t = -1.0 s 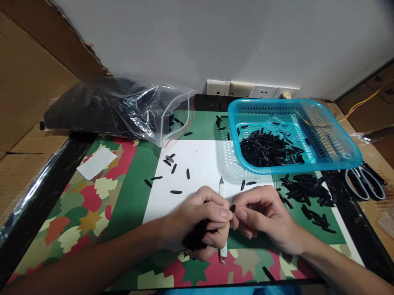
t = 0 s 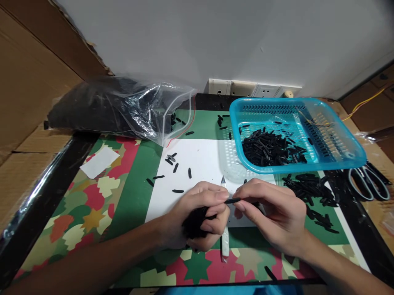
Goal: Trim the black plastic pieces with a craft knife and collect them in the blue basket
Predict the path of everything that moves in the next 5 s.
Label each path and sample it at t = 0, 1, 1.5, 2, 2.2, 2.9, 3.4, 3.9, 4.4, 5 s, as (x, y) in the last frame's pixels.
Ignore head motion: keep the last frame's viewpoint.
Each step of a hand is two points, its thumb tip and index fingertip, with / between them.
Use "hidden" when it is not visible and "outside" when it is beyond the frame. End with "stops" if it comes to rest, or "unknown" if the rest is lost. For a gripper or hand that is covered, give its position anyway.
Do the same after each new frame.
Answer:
bunch of black plastic pieces: (196, 223) (204, 223) (205, 228) (205, 225) (205, 227) (201, 216) (202, 216) (201, 214) stops
small black plastic piece: hidden hidden hidden (218, 209) (230, 200) (227, 192) (229, 190) stops
left hand: (228, 194)/(208, 214) (232, 191)/(216, 213) (229, 201)/(230, 206) (234, 189)/(225, 204) (232, 185)/(221, 210) (224, 183)/(215, 208) (225, 185)/(216, 205) stops
right hand: (237, 206)/(234, 205) (271, 171)/(280, 152) (233, 256)/(202, 235) (245, 229)/(227, 229) (248, 207)/(236, 211) (239, 199)/(236, 193) (243, 196)/(242, 190) (240, 197)/(236, 188) (238, 196)/(236, 197) (238, 194)/(237, 196)

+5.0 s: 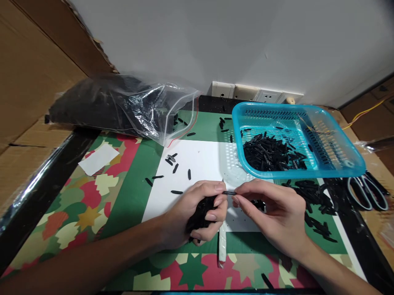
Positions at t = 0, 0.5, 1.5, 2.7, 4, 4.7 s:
bunch of black plastic pieces: (201, 214) (201, 214) (200, 215) (204, 225) (205, 228) (205, 229)
small black plastic piece: (229, 193) (229, 193) (228, 198) (231, 203) (230, 209) (229, 211)
left hand: (227, 187)/(216, 205) (225, 187)/(215, 207) (226, 189)/(217, 207) (233, 195)/(220, 215) (236, 197)/(227, 219) (233, 198)/(220, 218)
right hand: (238, 198)/(237, 200) (237, 198)/(236, 199) (232, 208)/(233, 211) (232, 201)/(233, 218) (230, 211)/(225, 226) (227, 206)/(234, 234)

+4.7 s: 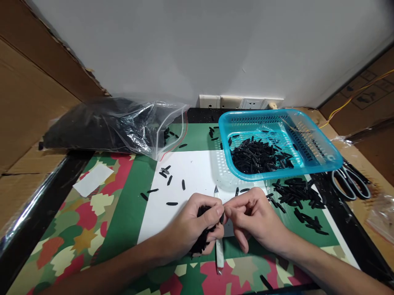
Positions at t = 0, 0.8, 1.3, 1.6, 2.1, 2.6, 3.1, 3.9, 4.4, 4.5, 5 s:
bunch of black plastic pieces: (201, 238) (193, 239) (197, 241) (197, 243) (199, 241) (200, 240) (203, 242) (187, 242) (191, 241) (192, 241) (198, 241)
small black plastic piece: (222, 217) (217, 220) (220, 225) (222, 227) (222, 225) (222, 221) (224, 224) (216, 223) (218, 225) (218, 223) (221, 219)
left hand: (225, 205)/(216, 226) (220, 207)/(209, 232) (224, 213)/(217, 239) (227, 216)/(219, 243) (227, 211)/(219, 237) (228, 210)/(218, 236) (232, 216)/(212, 237) (218, 214)/(197, 233) (222, 213)/(201, 233) (223, 213)/(203, 233) (226, 212)/(210, 231)
right hand: (220, 213)/(229, 240) (225, 213)/(228, 233) (225, 219)/(222, 239) (227, 222)/(226, 243) (227, 215)/(230, 237) (224, 217)/(228, 234) (229, 226)/(242, 237) (227, 224)/(223, 225) (231, 222)/(224, 224) (232, 219)/(226, 223) (233, 210)/(227, 221)

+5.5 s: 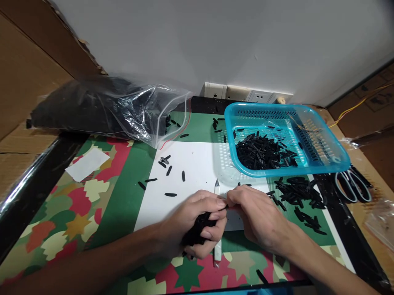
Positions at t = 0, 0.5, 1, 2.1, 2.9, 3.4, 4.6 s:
bunch of black plastic pieces: (198, 229) (193, 228) (192, 231) (191, 238) (193, 235) (194, 239) (188, 234)
small black plastic piece: (224, 207) (221, 204) (224, 206) (221, 221) (222, 217) (222, 221) (219, 214)
left hand: (226, 201)/(211, 221) (222, 199)/(207, 219) (224, 203)/(208, 222) (226, 217)/(207, 231) (225, 209)/(210, 227) (226, 216)/(209, 231) (222, 207)/(203, 225)
right hand: (238, 202)/(227, 213) (234, 203)/(235, 209) (230, 211)/(230, 211) (237, 219)/(227, 223) (230, 210)/(232, 218) (226, 212)/(232, 219) (228, 214)/(230, 218)

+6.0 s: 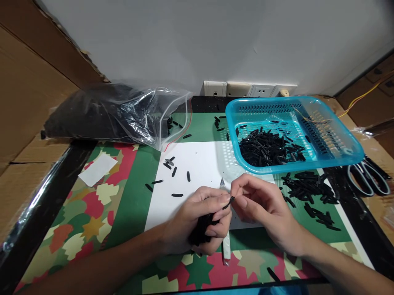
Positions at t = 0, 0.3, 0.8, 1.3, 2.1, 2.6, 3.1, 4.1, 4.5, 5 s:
bunch of black plastic pieces: (201, 229) (200, 225) (195, 248) (201, 243) (207, 228) (206, 226) (203, 224) (201, 222) stops
small black plastic piece: (229, 202) (227, 201) (221, 192) (209, 188) stops
left hand: (231, 194)/(218, 219) (226, 189)/(214, 214) (233, 214)/(211, 239) (233, 203)/(218, 227) (227, 185)/(222, 205) (227, 185)/(221, 212) (224, 187)/(216, 214) (223, 185)/(216, 212) stops
right hand: (235, 199)/(233, 203) (234, 203)/(235, 202) (234, 197)/(223, 198) (246, 203)/(225, 196) (223, 232)/(215, 232) unknown

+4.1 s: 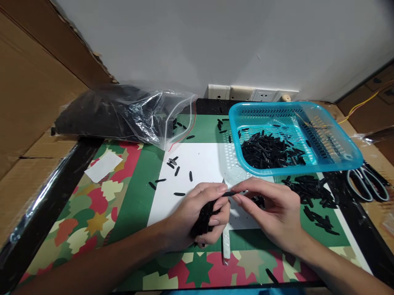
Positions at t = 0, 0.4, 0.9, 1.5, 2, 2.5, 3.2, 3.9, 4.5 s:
bunch of black plastic pieces: (203, 220) (203, 218) (203, 218) (203, 217) (208, 232) (207, 234) (204, 225) (204, 224) (204, 221)
small black plastic piece: (229, 193) (230, 193) (230, 193) (240, 188) hidden hidden hidden hidden hidden
left hand: (225, 185)/(218, 210) (225, 185)/(216, 209) (224, 184)/(216, 209) (225, 185)/(217, 209) (223, 182)/(224, 224) (231, 191)/(225, 226) (227, 190)/(218, 215) stops
right hand: (236, 197)/(233, 195) (237, 196)/(236, 195) (236, 196)/(235, 194) (252, 191)/(249, 193) (237, 204)/(227, 204) (244, 204)/(241, 212) (243, 206)/(240, 209) (240, 201)/(236, 203) (243, 203)/(238, 202)

